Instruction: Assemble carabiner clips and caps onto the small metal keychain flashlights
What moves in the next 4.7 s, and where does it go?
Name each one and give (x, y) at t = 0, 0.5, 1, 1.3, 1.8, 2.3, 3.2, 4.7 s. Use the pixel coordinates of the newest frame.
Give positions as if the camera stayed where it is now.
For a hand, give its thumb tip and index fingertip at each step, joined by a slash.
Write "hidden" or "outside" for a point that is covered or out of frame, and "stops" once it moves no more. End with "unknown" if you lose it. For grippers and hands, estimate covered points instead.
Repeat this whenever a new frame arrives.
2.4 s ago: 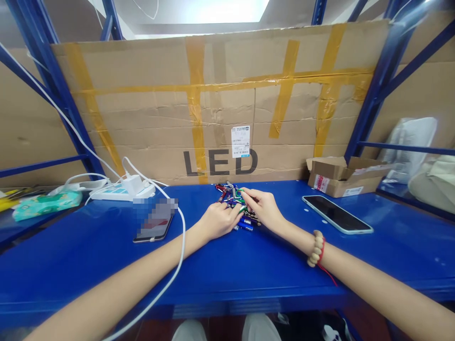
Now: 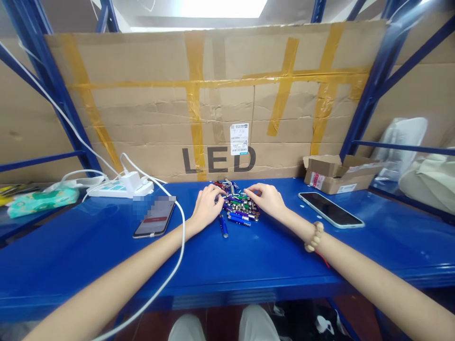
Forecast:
red metal keychain flashlight: hidden hidden hidden (216, 185) (216, 185) (216, 185) (241, 203) (256, 191)
left hand: (220, 195)/(226, 196) (221, 198)/(224, 200) (219, 202)/(220, 200) (216, 205)/(220, 200) (213, 205)/(217, 203) (212, 194)/(219, 193) (234, 205)/(239, 196) (244, 223)/(234, 230)
right hand: (246, 190)/(245, 194) (243, 192)/(239, 197) (238, 199)/(235, 207) (234, 204)/(233, 212) (234, 205)/(233, 211) (233, 209)/(231, 215) (238, 204)/(231, 202) (244, 182)/(238, 186)

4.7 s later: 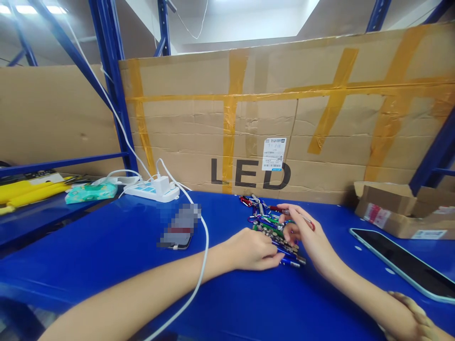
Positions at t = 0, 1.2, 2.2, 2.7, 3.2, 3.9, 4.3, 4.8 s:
red metal keychain flashlight: (299, 218) (260, 210) (260, 213) (261, 215) (264, 217) (284, 226) (285, 226) hidden
left hand: (281, 256)/(266, 261) (264, 215)/(265, 211) (260, 212)/(264, 214) (265, 218)/(268, 215) (270, 221)/(271, 221) (271, 222)/(266, 235) (275, 220)/(271, 229) (270, 218)/(264, 224)
right hand: (288, 206)/(276, 207) (278, 212)/(271, 210) (275, 219)/(272, 219) (274, 218)/(271, 219) (278, 215)/(275, 212) (278, 228)/(274, 229) (277, 230)/(268, 226) (275, 227)/(267, 217)

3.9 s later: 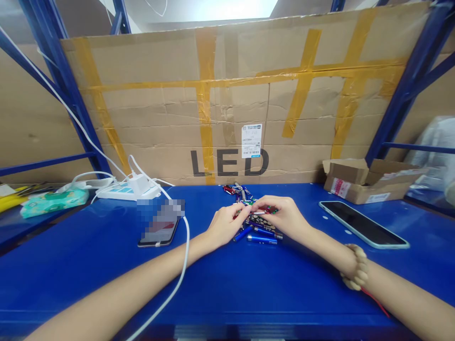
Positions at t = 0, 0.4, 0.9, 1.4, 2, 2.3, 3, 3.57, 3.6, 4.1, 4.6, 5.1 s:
red metal keychain flashlight: (262, 208) (263, 209) hidden hidden (241, 209) (241, 210) (245, 215) (240, 207) (240, 207) hidden hidden hidden
green metal keychain flashlight: hidden hidden hidden hidden hidden hidden hidden (251, 203) (251, 203) (248, 208) (243, 211) (233, 217)
left hand: (249, 207)/(246, 220) (251, 204)/(250, 213) (247, 203)/(243, 210) (248, 206)/(244, 213) (250, 210)/(251, 207) (248, 210)/(250, 208) (250, 214)/(251, 209) (247, 207)/(247, 207) (246, 207)/(247, 205) (240, 214)/(254, 213) (238, 214)/(251, 205) (222, 202)/(228, 195)
right hand: (256, 211)/(252, 213) (254, 213)/(246, 210) (253, 211)/(246, 203) (252, 211)/(253, 218) (261, 199)/(256, 199) (251, 203)/(250, 212) (251, 206)/(249, 207) (257, 196)/(255, 196) (259, 195)/(256, 195) (258, 200)/(254, 202) (254, 209)/(253, 210) (257, 206)/(252, 208)

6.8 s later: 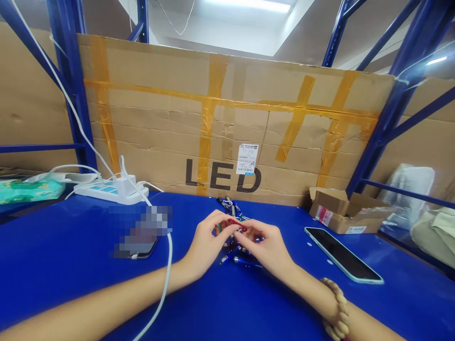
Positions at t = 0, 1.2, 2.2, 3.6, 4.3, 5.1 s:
red metal keychain flashlight: (233, 224) (233, 223) (232, 229) (238, 238) (226, 228) (231, 230)
left hand: (238, 224)/(239, 225) (234, 219)/(235, 228) (233, 223)/(230, 234) (246, 242)/(244, 227) (236, 228)/(238, 226) (234, 233)/(232, 234)
right hand: (236, 232)/(235, 229) (236, 229)/(232, 218) (236, 235)/(229, 237) (250, 215)/(242, 219) (242, 221)/(238, 224) (240, 225)/(236, 229)

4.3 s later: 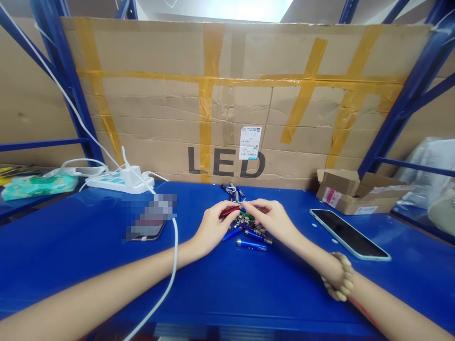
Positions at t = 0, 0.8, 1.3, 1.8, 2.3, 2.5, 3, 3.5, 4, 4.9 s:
red metal keychain flashlight: (229, 211) (234, 213) (229, 213) (230, 214) (239, 221) (240, 224) stops
left hand: (238, 211)/(240, 209) (236, 215)/(234, 216) (230, 213)/(235, 212) (235, 215)/(244, 212) (238, 221)/(248, 223) (235, 217)/(244, 217) (223, 208)/(228, 203) (228, 210)/(232, 205) (229, 210)/(230, 207) (206, 196)/(211, 192)
right hand: (244, 204)/(240, 208) (240, 207)/(238, 211) (251, 197)/(248, 200) (249, 210)/(243, 209) (260, 204)/(253, 202) (260, 204)/(253, 201) (253, 207)/(248, 204) (248, 211)/(241, 208) stops

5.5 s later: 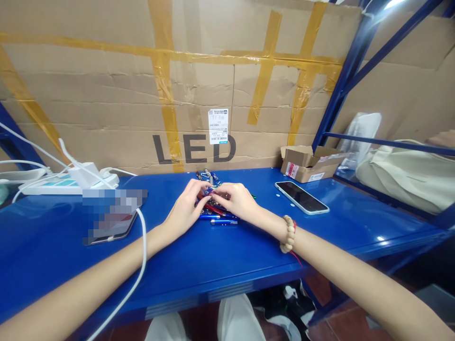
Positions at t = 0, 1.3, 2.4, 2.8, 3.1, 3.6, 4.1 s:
left hand: (209, 195)/(212, 187) (202, 188)/(199, 196) (205, 190)/(209, 186) (207, 192)/(211, 189) (208, 193)/(211, 190) (209, 193)/(205, 196) (208, 191)/(209, 189)
right hand: (213, 195)/(211, 198) (211, 192)/(205, 190) (213, 189)/(210, 189) (214, 187)/(215, 188) stops

